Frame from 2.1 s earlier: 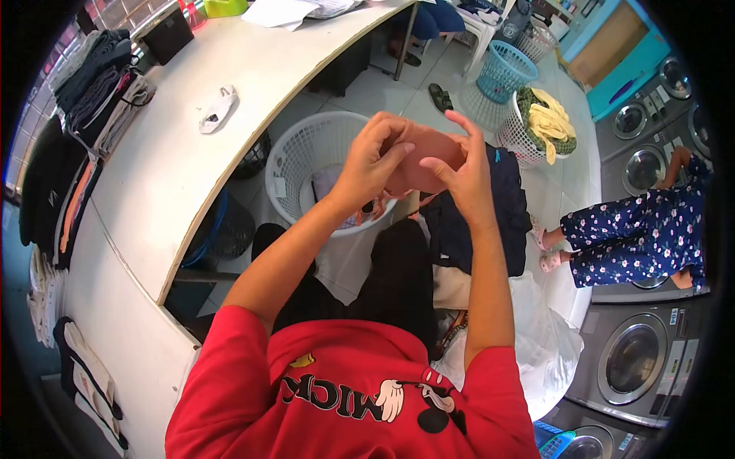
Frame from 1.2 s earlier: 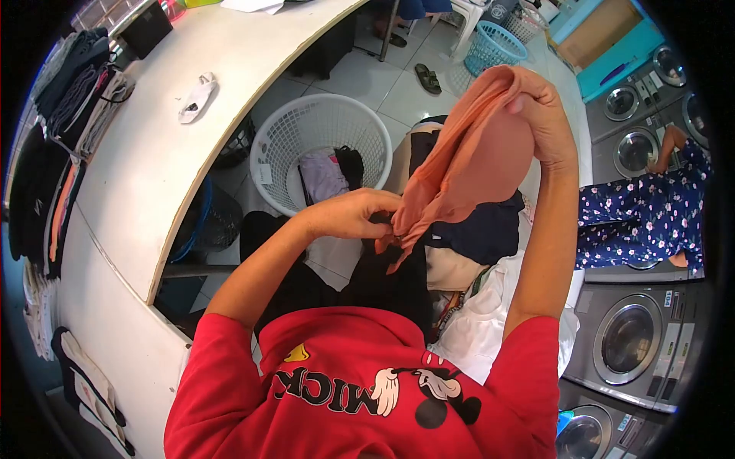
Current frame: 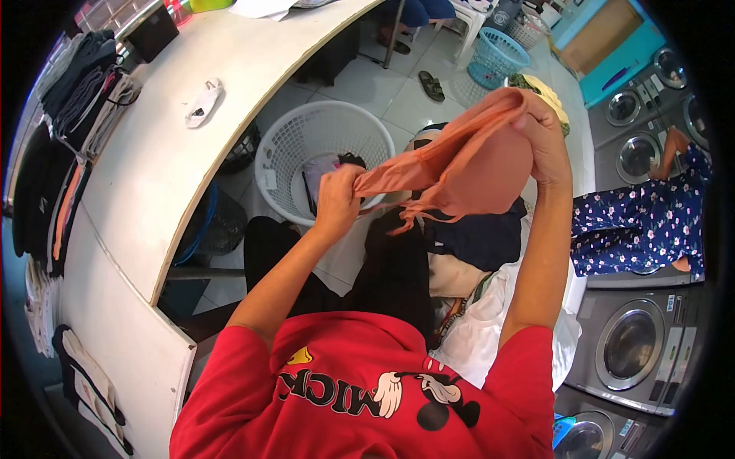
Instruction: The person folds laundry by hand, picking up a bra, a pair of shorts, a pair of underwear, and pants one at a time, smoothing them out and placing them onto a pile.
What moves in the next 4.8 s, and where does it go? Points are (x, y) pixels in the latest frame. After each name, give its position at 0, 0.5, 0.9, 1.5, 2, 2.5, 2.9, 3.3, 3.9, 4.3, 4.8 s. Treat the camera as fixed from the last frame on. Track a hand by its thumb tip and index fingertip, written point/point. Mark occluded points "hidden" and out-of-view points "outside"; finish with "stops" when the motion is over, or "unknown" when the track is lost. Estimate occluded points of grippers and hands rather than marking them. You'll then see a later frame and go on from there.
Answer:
salmon-orange bra: (473, 163) (475, 154) (474, 146) (479, 142) (481, 183) (480, 182) (475, 180) (419, 242) (400, 277) stops
left hand: (365, 186)/(358, 170) (373, 210)/(368, 203) (385, 214)/(386, 203) (400, 213)/(396, 204) (355, 219)/(361, 206) (359, 230)/(365, 223) (346, 210)/(351, 204) (344, 168)/(349, 168) (375, 190)/(366, 178) (373, 219)/(376, 206) (374, 249)/(376, 230)
right hand: (509, 116)/(504, 104) (501, 104)/(496, 101) (497, 95)/(488, 88) (510, 85)/(501, 79) (523, 134)/(517, 131) (520, 132)/(515, 129) (516, 138)/(510, 135) (449, 277)/(441, 270) (394, 327)/(391, 319) (390, 327)/(389, 315) (387, 328)/(386, 315)

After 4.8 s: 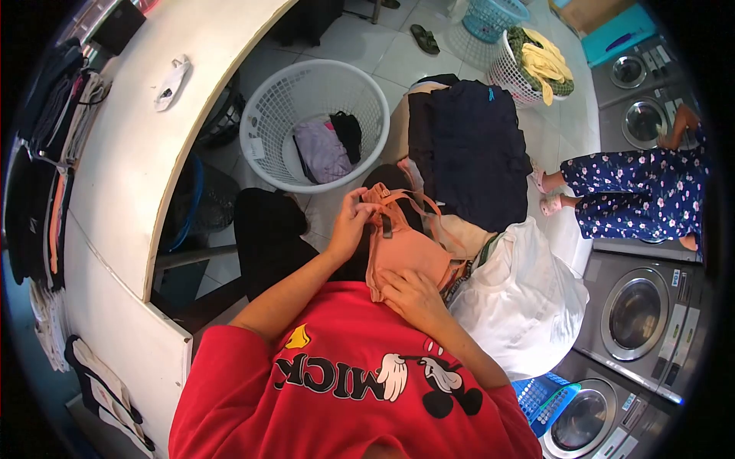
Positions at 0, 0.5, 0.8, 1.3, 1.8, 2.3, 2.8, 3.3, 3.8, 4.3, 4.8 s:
salmon-orange bra: (402, 247) (402, 247) (406, 239) (395, 234) (360, 213) (339, 195) (350, 209) (360, 209) (363, 218) (360, 207) (363, 213)
left hand: (370, 213)/(370, 193) (385, 222)/(378, 207) (387, 216)/(388, 213) (356, 244)/(354, 232) (349, 220)/(347, 198) (314, 202)/(312, 176) (327, 213)/(329, 189) (334, 209)/(346, 189) (357, 218)/(361, 198) (334, 198)/(328, 191) (341, 211)/(342, 201)
right hand: (388, 300)/(385, 286) (389, 300)/(387, 288) (397, 277)/(394, 269) (387, 273)/(387, 266) (388, 248)/(394, 228) (417, 219)/(417, 212) (449, 224)/(431, 220) (365, 219)/(375, 176) (360, 223)/(371, 201) (388, 210)/(382, 186) (397, 210)/(405, 200)

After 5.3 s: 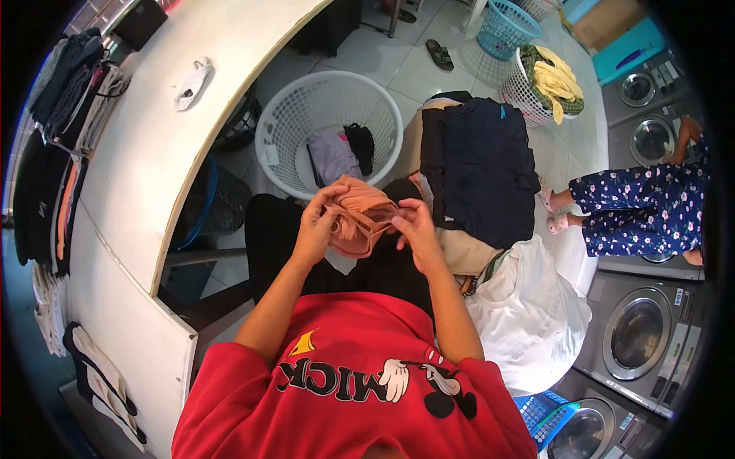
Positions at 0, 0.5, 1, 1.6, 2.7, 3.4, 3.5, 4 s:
salmon-orange bra: (361, 216) (364, 208) (363, 212) (371, 219) (361, 144) stops
dark navy shorts: (489, 169) (489, 169) (489, 169) (489, 169) (489, 169) (489, 169) (490, 169) (460, 128)
left hand: (341, 206)/(345, 190) (341, 204)/(336, 185) (341, 208)/(335, 189) (352, 232)/(347, 193) (292, 208)/(286, 193) (312, 220)/(311, 206) (314, 220)/(314, 207) (472, 124)/(479, 46)
right hand: (394, 219)/(399, 206) (373, 229)/(394, 210) (382, 228)/(389, 203) (393, 212)/(391, 198) (389, 141)/(403, 133) (455, 204)/(461, 194) (468, 199)/(472, 190) (497, 102)/(489, 65)

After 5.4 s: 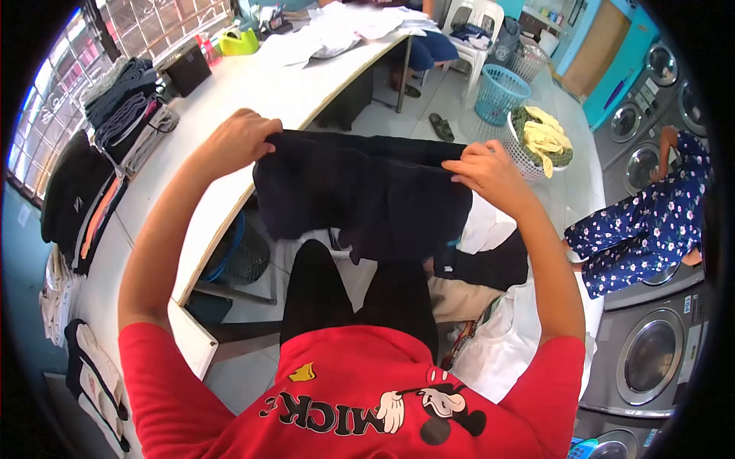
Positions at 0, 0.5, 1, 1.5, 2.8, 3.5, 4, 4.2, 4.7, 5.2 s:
dark navy shorts: (365, 189) (374, 164) (374, 178) (372, 204) (398, 218) (357, 278) (355, 274) (354, 272) (355, 276) (355, 280)
left hand: (271, 148)/(271, 135) (280, 161)/(278, 147) (278, 154)/(270, 141) (322, 144)/(308, 136) (329, 246)/(325, 231) (324, 326)/(330, 305) (346, 301)/(339, 271) (342, 320)/(325, 284) (299, 240)/(295, 245) (308, 230)/(312, 233)
right hand: (456, 188)/(458, 174) (469, 171)/(476, 160) (472, 168)/(477, 159) (437, 156)/(445, 147) (395, 185)/(380, 156) (420, 273)/(414, 274) (359, 304)/(357, 269) (360, 309)/(359, 269) (323, 332)/(303, 312) (321, 345)/(305, 340)

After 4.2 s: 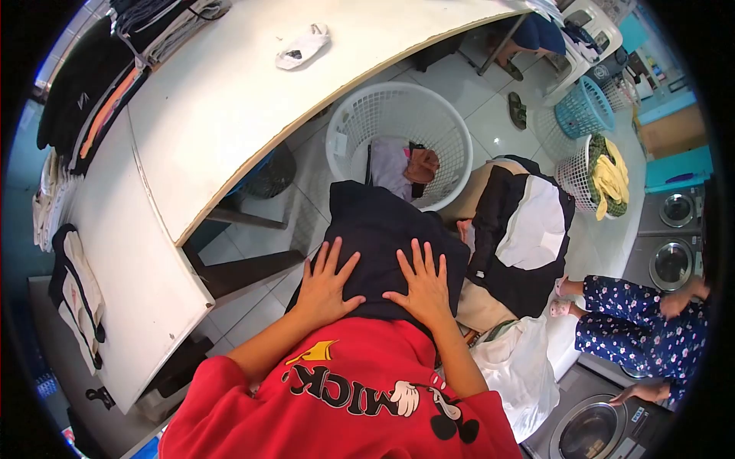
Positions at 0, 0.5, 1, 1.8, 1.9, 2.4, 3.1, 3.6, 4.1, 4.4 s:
dark navy shorts: (388, 243) (389, 249) (387, 254) (394, 264) (392, 264) (389, 260) (351, 249) (342, 253) (352, 267) (389, 251)
left hand: (361, 301)/(356, 254) (342, 190)/(332, 187) (355, 181)/(357, 182) (377, 274)/(362, 235) (381, 278)/(362, 236) (381, 296)/(364, 242) (354, 318)/(355, 293) (313, 250)/(315, 249) (342, 269)/(347, 240) (359, 261)/(376, 233)
right hand: (385, 295)/(400, 251) (338, 312)/(323, 284) (331, 324)/(315, 312) (453, 280)/(465, 265) (451, 286)/(459, 271) (431, 275)/(450, 239) (336, 259)/(335, 237) (311, 291)/(326, 229) (368, 263)/(334, 220) (417, 259)/(407, 229)

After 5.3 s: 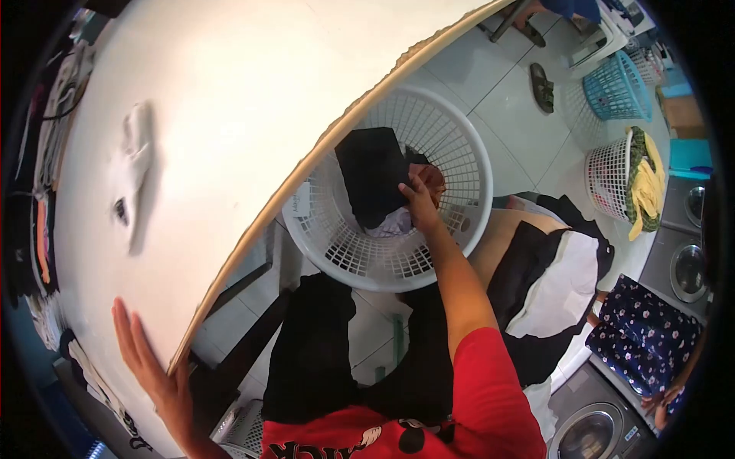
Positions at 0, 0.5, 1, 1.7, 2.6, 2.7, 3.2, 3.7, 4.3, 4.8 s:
dark navy shorts: (373, 174) (383, 190) (390, 214) stops
white underwear: (560, 287) (560, 287) (560, 287) (565, 293) (452, 390) (446, 392) (378, 414) (392, 413) (417, 433) (461, 429)
left hand: (174, 349)/(133, 311) (162, 352)/(123, 313) (164, 331)/(134, 311) (270, 412)/(253, 412) (397, 411)/(397, 397) (388, 403)/(392, 391) (354, 452)/(379, 425) outside (330, 418)/(338, 415) (306, 432)/(313, 429)
right hand: (400, 185)/(401, 174) (405, 205)/(414, 200) (449, 245)/(451, 234) (516, 322)/(530, 309) (402, 403)/(406, 394) (399, 404)/(401, 395) (432, 429)/(439, 415) (410, 381)/(435, 358) outside/(453, 452) (542, 456)/outside

